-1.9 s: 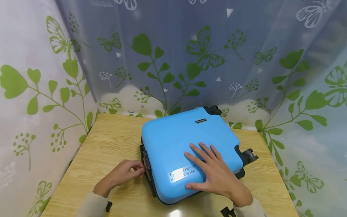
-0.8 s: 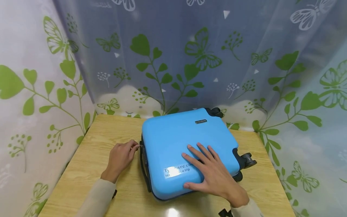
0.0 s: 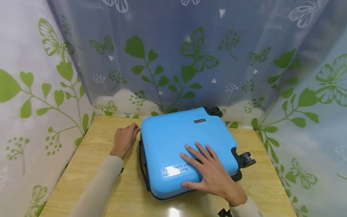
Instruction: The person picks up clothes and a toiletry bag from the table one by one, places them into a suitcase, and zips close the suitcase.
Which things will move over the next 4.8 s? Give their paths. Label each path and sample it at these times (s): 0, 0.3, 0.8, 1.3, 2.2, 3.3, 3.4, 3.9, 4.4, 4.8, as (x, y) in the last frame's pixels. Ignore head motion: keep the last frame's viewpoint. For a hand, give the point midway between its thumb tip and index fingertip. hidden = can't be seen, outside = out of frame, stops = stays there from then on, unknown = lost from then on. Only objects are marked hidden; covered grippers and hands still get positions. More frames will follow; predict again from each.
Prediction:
blue hard-shell suitcase: (188, 151) (187, 151) (187, 151) (187, 151) (187, 151) (179, 157) (178, 157) (176, 158) stops
left hand: (141, 128) (143, 125) (145, 124) (147, 116) (152, 116) (140, 128) (139, 130) (136, 135) (143, 130) (146, 128)

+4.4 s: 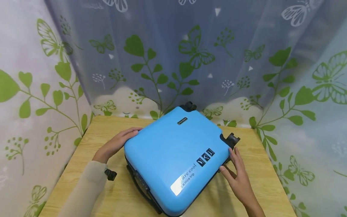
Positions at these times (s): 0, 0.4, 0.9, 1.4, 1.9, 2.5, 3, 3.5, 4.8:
blue hard-shell suitcase: (175, 158) (174, 158) (174, 158) (171, 159) (167, 155) (167, 153) (167, 152) (168, 150) (169, 146)
left hand: (142, 129) (145, 128) (142, 131) (137, 138) (133, 140) (135, 134) (139, 127) (138, 128) (133, 139)
right hand: (221, 153) (222, 153) (220, 151) (216, 142) (208, 132) (205, 133) (204, 145) (204, 141) (196, 138)

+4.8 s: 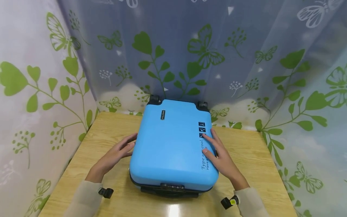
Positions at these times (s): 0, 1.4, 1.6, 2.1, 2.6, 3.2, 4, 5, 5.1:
blue hard-shell suitcase: (174, 146) (174, 146) (174, 146) (174, 146) (175, 146) (180, 148) (183, 151) stops
left hand: (138, 137) (131, 169) (131, 168) (132, 155) (140, 137) (144, 135) (146, 123) (148, 114) (147, 115)

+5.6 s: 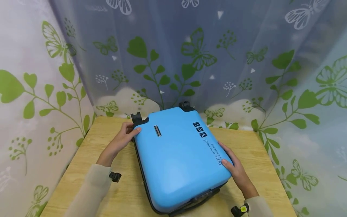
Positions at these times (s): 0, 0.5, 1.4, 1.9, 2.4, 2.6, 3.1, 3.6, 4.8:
blue hard-shell suitcase: (179, 157) (178, 160) (178, 160) (178, 160) (177, 158) (175, 157) (175, 152) (173, 147) (173, 146)
left hand: (139, 125) (135, 134) (138, 120) (137, 121) (132, 124) (129, 127) (125, 133) (124, 138) (136, 128)
right hand: (218, 148) (222, 142) (225, 151) (226, 153) (224, 145) (222, 141) (219, 132) (215, 123) (211, 139)

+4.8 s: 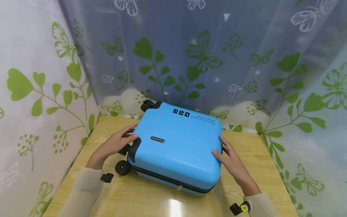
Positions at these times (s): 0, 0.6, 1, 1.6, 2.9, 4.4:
blue hard-shell suitcase: (177, 146) (176, 145) (177, 142) (177, 139) stops
left hand: (140, 128) (140, 127) (141, 126) (142, 126) (168, 151) (187, 175)
right hand: (215, 141) (214, 142) (213, 136) (211, 133) (206, 151) (205, 153)

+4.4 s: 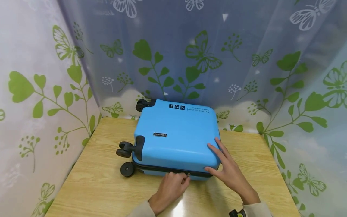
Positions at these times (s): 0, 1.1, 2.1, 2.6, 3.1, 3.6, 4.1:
left hand: (188, 176) (158, 172) (138, 167) (130, 164) (125, 155) (122, 152) (131, 134)

